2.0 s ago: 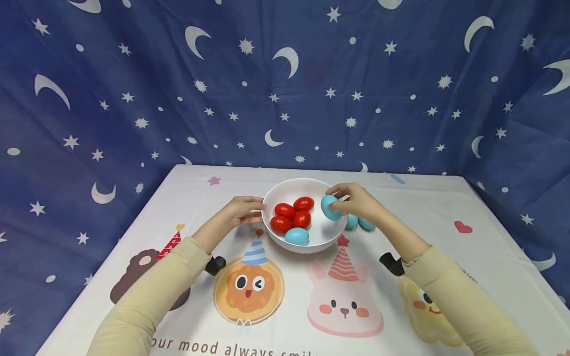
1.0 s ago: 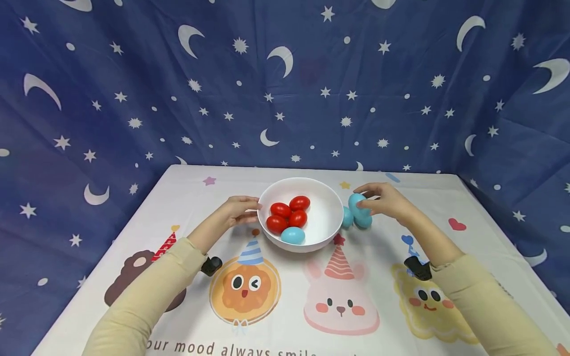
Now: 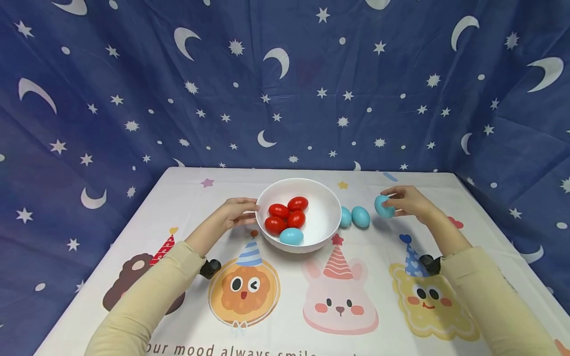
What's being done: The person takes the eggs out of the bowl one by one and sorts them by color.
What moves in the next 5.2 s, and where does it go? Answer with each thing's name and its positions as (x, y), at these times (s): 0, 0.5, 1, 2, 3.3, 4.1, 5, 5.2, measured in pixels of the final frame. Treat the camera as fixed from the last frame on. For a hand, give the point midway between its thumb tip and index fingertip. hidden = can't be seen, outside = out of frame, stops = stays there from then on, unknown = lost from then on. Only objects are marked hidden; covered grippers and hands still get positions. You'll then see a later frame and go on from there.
light blue egg: (385, 206) (383, 214) (380, 216) stops
right hand: (380, 199) (378, 207) (375, 211) (374, 212) (375, 210) (375, 203) (351, 202) (344, 202)

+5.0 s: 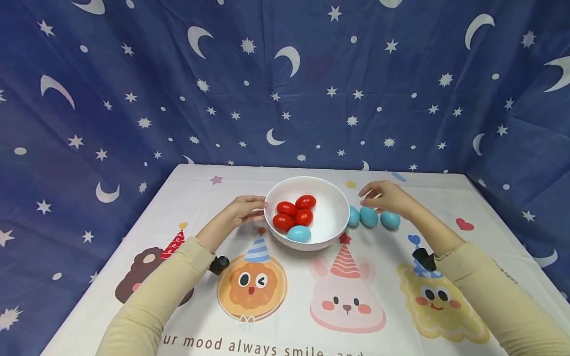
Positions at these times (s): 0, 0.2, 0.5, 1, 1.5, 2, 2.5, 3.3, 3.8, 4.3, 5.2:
light blue egg: (299, 233) (299, 233) (299, 233) (299, 233) (299, 233) (299, 233) (298, 235) (299, 233) (302, 229) (302, 223) (323, 213)
right hand: (359, 201) (353, 201) (342, 201) (323, 204) (305, 213) (296, 226) (293, 234) (295, 232) (299, 229) (298, 219) (319, 209)

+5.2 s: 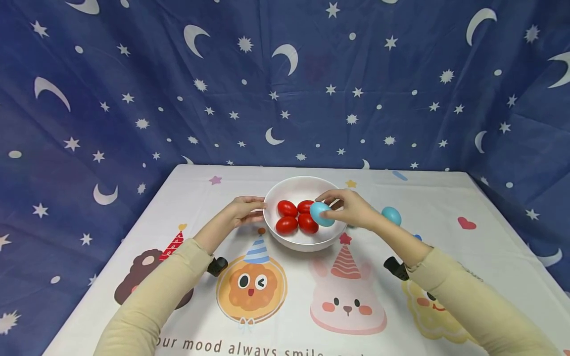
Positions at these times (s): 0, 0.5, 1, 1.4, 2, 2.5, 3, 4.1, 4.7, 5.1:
light blue egg: (322, 214) (342, 210) (366, 207) (392, 202) (411, 202) (411, 216) stops
right hand: (319, 210) (338, 205) (364, 202) (388, 194) (407, 196) (409, 210) (408, 213) (408, 206) (407, 198) (402, 190)

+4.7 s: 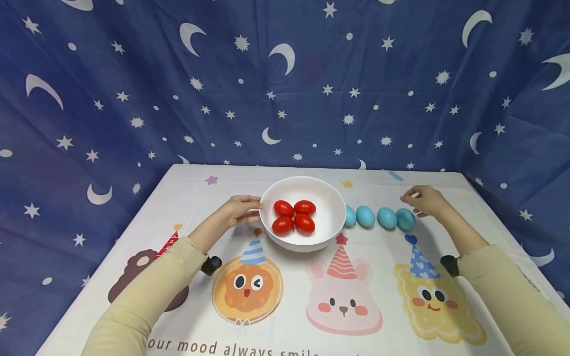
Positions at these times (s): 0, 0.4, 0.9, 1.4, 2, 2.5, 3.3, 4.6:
right hand: (403, 199) (398, 191) (376, 192) (349, 194) (318, 197) (304, 209) (298, 221) (304, 219)

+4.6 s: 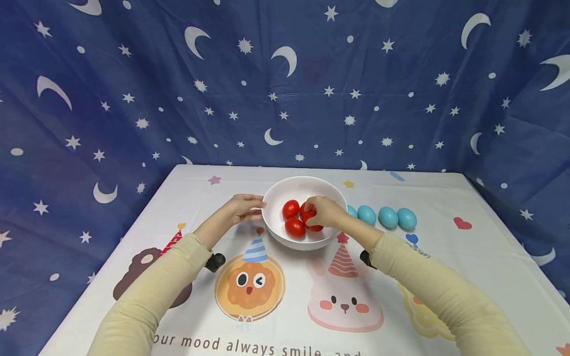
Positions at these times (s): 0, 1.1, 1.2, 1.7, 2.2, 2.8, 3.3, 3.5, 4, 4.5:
red egg: (313, 220) (315, 215) (316, 213) (332, 212) (350, 220) (361, 230) (357, 235) stops
right hand: (306, 218) (308, 211) (310, 210) (326, 208) (345, 214) (356, 224) (351, 229) stops

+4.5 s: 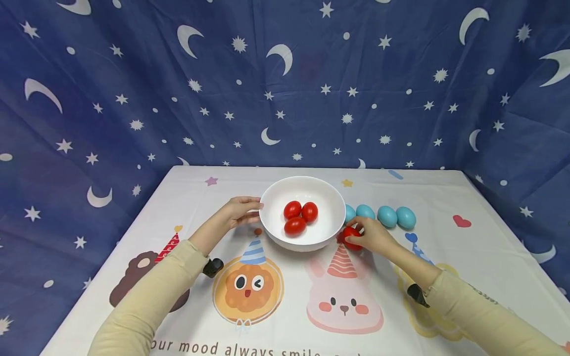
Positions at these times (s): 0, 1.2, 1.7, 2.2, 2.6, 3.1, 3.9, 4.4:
right hand: (346, 232) (352, 217) (340, 209) (322, 210) (310, 210) (294, 217) (292, 229) (292, 229)

